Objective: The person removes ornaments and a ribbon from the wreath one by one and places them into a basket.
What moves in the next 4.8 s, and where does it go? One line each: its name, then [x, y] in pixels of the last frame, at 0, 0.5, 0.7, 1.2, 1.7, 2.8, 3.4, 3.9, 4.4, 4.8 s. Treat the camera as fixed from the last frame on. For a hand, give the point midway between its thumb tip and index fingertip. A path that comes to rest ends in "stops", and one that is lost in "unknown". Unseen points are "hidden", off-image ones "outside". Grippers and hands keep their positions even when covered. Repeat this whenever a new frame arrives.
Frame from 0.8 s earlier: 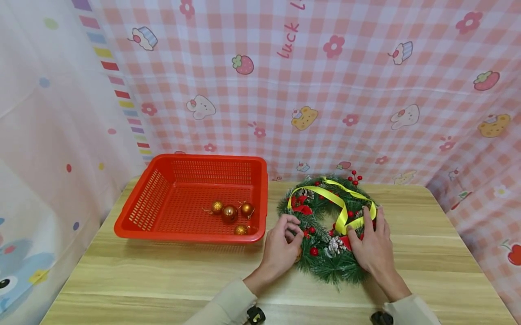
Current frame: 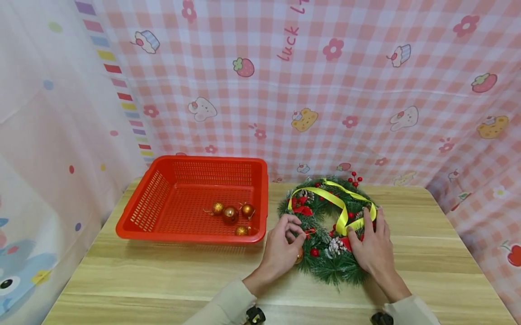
shiny gold ball ornament: [299, 255] [295, 254] [294, 254] [294, 251] [285, 240] [253, 215] [234, 210] [229, 209] [229, 212] [229, 226]
left hand: [300, 226] [298, 224] [298, 224] [299, 220] [290, 211] [258, 187] [238, 184] [233, 186] [233, 189] [237, 189]

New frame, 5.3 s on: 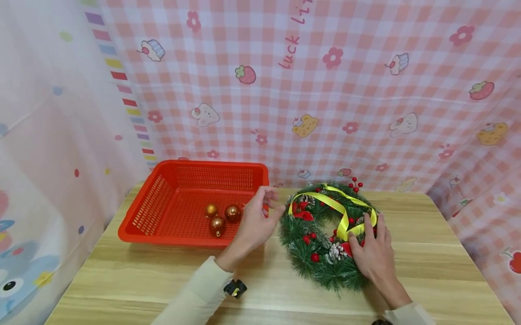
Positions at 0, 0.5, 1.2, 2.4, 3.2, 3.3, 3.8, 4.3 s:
yellow satin ribbon: [340, 208] [340, 208] [340, 208] [321, 206] [303, 198] [299, 198] [290, 190] [277, 181]
left hand: [280, 198] [324, 218] [331, 221] [316, 206] [298, 197] [296, 196] [279, 185] [264, 174]

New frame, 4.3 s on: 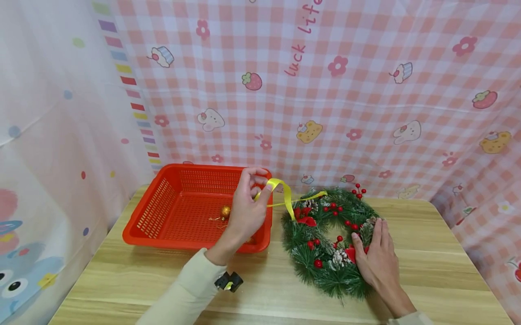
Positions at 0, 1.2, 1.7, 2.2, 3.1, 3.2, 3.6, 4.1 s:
yellow satin ribbon: [282, 185] [221, 164] [183, 180] [186, 185] [191, 200] [191, 201] [191, 210] [198, 218]
left hand: [269, 178] [204, 150] [176, 158] [175, 165] [185, 182] [185, 183] [191, 189] [195, 198]

